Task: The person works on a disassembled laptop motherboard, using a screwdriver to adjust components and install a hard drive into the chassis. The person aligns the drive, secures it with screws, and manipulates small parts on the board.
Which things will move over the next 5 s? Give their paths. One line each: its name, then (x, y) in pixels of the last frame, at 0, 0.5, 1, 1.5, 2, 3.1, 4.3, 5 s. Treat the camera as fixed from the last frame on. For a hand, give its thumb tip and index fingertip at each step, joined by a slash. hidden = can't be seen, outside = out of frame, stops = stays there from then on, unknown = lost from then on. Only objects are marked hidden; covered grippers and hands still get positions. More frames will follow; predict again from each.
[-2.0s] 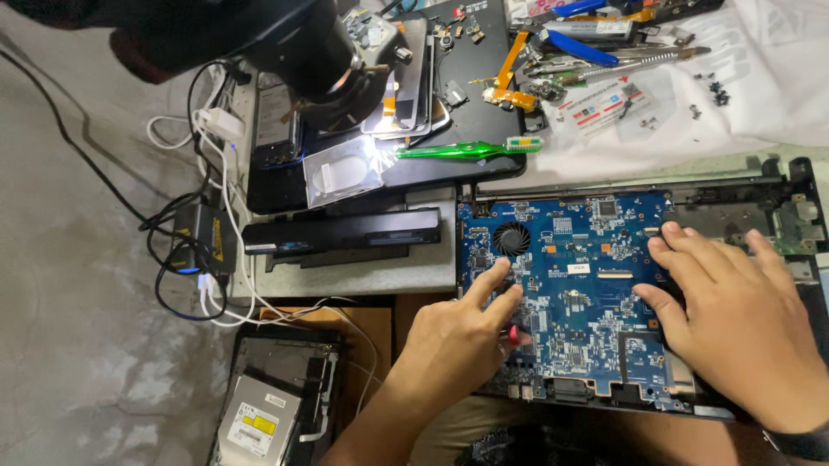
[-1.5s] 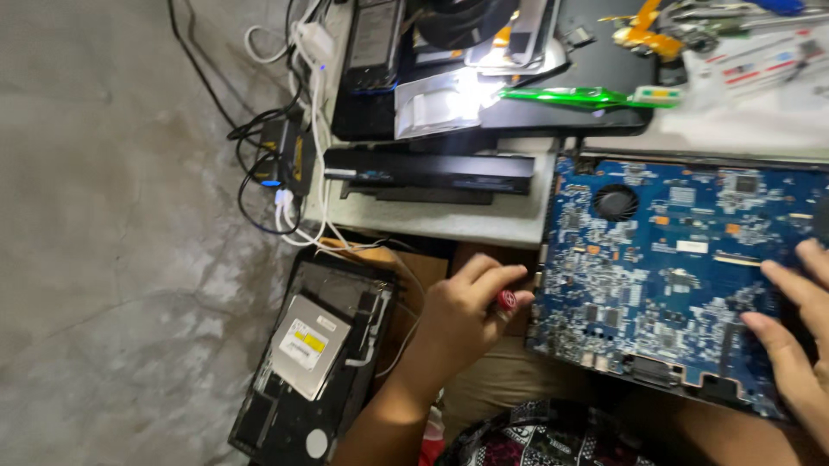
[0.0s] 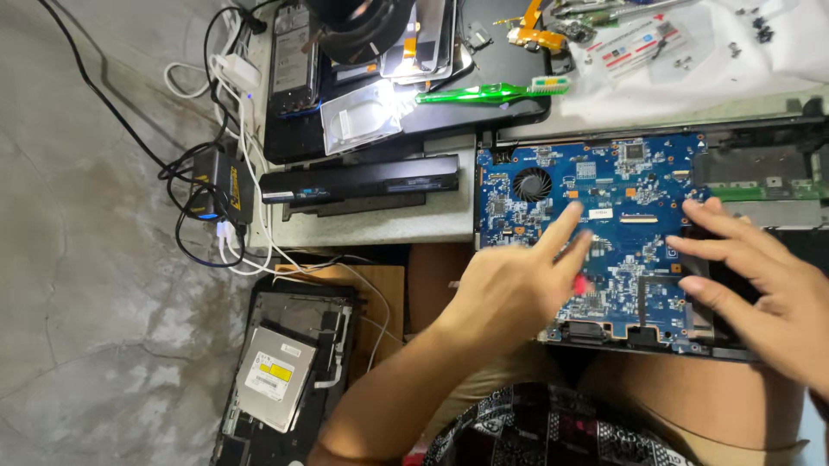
red-capped precision screwdriver: (570, 283) (594, 259) (628, 241) (634, 234) (637, 232) (740, 38) (719, 116) (724, 159)
left hand: (574, 283)/(579, 240) (599, 263)/(587, 223) (633, 228)/(616, 180) (612, 225)/(618, 181) (635, 227)/(621, 194) (717, 31)/(721, 40) (713, 134)/(713, 121) (715, 153)/(710, 153)
right hand: (685, 282)/(672, 239) (660, 302)/(665, 231) (689, 261)/(698, 183) (673, 243)/(685, 182) (670, 235)/(683, 181) (628, 212)/(668, 198) (684, 226)/(681, 181) (679, 226)/(679, 184)

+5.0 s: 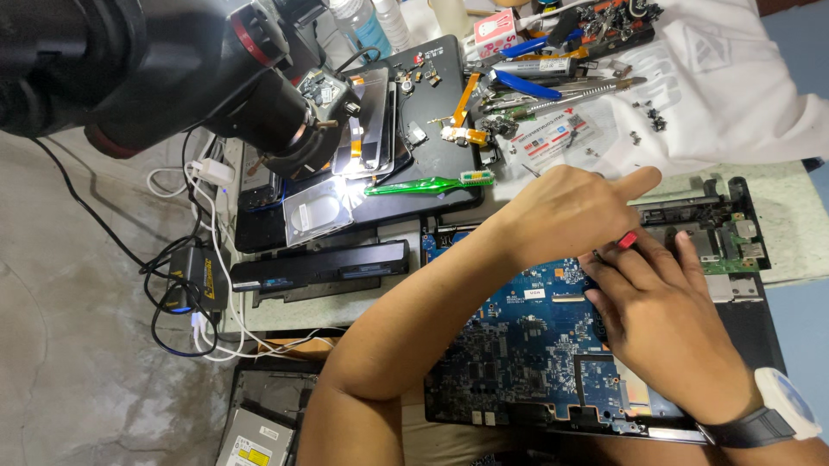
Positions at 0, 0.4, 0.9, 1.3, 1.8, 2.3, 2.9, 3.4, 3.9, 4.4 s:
red-capped precision screwdriver: (619, 237) (608, 236) (611, 228) (586, 150) (601, 180) (607, 188) (621, 195) (631, 182) (633, 183) (635, 188)
left hand: (611, 233)/(607, 232) (607, 229)/(612, 222) (602, 221)/(615, 214) (619, 164)/(629, 130) (611, 168)/(614, 137) (621, 176)/(621, 150) (629, 198)/(652, 170) (649, 186)/(670, 138) (641, 191)/(660, 149) (651, 196)/(677, 161)

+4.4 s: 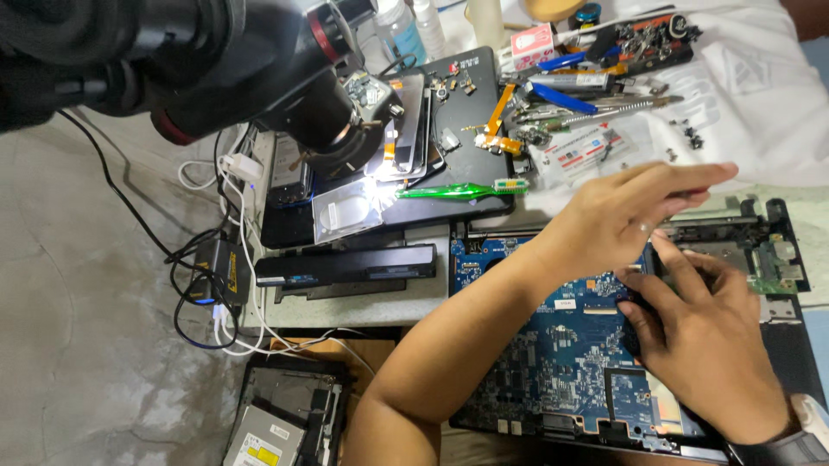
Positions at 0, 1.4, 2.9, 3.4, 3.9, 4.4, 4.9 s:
red-capped precision screwdriver: (674, 201) (670, 199) (673, 215) (670, 210) (671, 216) (672, 221) (675, 225)
left hand: (689, 210)/(719, 175) (681, 214)/(702, 162) (693, 225)/(721, 179) (683, 209)/(712, 165) (682, 230)/(721, 188) (685, 224)/(721, 191) (685, 240)/(729, 193)

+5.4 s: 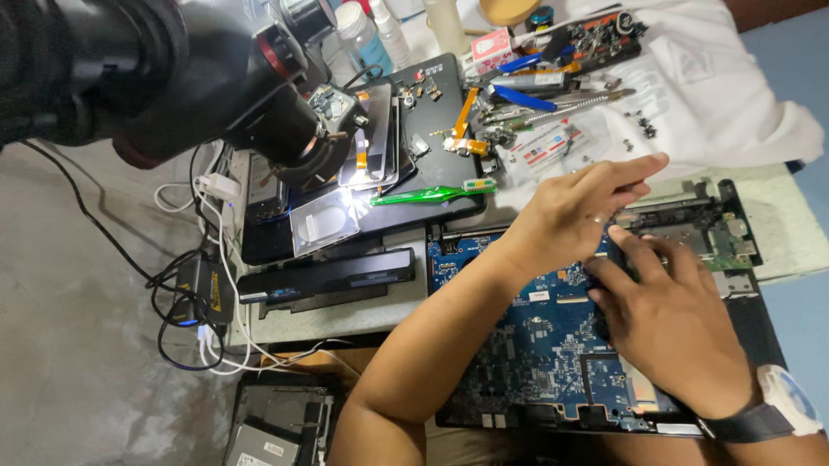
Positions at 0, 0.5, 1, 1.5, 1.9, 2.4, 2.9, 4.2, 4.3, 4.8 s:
red-capped precision screwdriver: (622, 197) (625, 207) (625, 204) (626, 201) (647, 210) (621, 204) hidden (394, 350) (389, 387) hidden
left hand: (635, 201)/(661, 165) (637, 205)/(657, 171) (636, 214)/(659, 170) (645, 204)/(661, 168) (648, 213)/(675, 185) (635, 197)/(655, 169) (645, 205)/(676, 172) (408, 341)/(406, 334) (399, 388)/(402, 387) (398, 300)/(397, 295)
right hand: (599, 298)/(593, 264) (597, 297)/(593, 257) (601, 299)/(597, 265) (599, 299)/(597, 265) (601, 300)/(602, 261) (601, 300)/(598, 258) (602, 301)/(602, 260) (599, 302)/(585, 259) (599, 302)/(585, 260) (625, 183)/(618, 173)

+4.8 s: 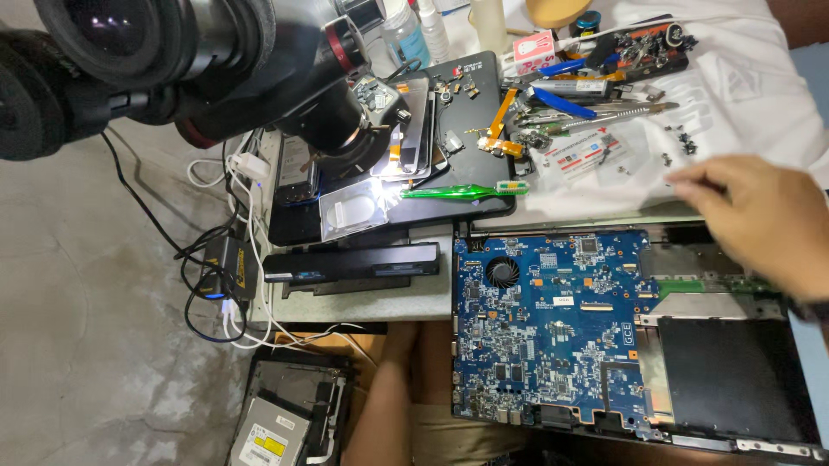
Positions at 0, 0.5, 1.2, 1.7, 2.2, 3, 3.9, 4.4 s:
red-capped precision screwdriver: hidden hidden hidden hidden (450, 374) (514, 359) (505, 375) (498, 387)
tiny screw: hidden hidden hidden hidden (567, 273) (526, 297) (521, 302) (521, 304)
left hand: (421, 290)/(420, 285) (420, 287)/(419, 280) (419, 295)/(418, 286) (419, 309)/(415, 311) (445, 361)/(450, 339) (491, 352)/(496, 308) (482, 365)/(487, 322) (477, 380)/(481, 337)
right hand: (682, 194)/(674, 184) (642, 168)/(626, 159) (641, 167)/(641, 155) (590, 282)/(586, 267) (579, 281)/(575, 267) (544, 308)/(537, 295) (535, 313)/(529, 299) (529, 313)/(529, 301)

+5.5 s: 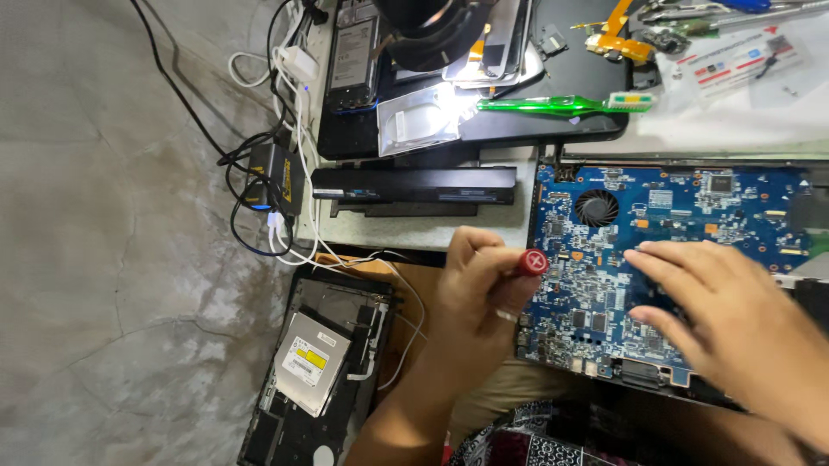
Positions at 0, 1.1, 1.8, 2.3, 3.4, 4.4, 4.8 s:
red-capped precision screwdriver: (528, 269) (606, 250) hidden hidden hidden (599, 250) hidden
left hand: (539, 279)/(536, 265) (625, 243)/(623, 221) (647, 263)/(675, 240) (637, 232)/(652, 210) (644, 248)/(660, 218) (628, 245)/(635, 214) (632, 249)/(651, 220)

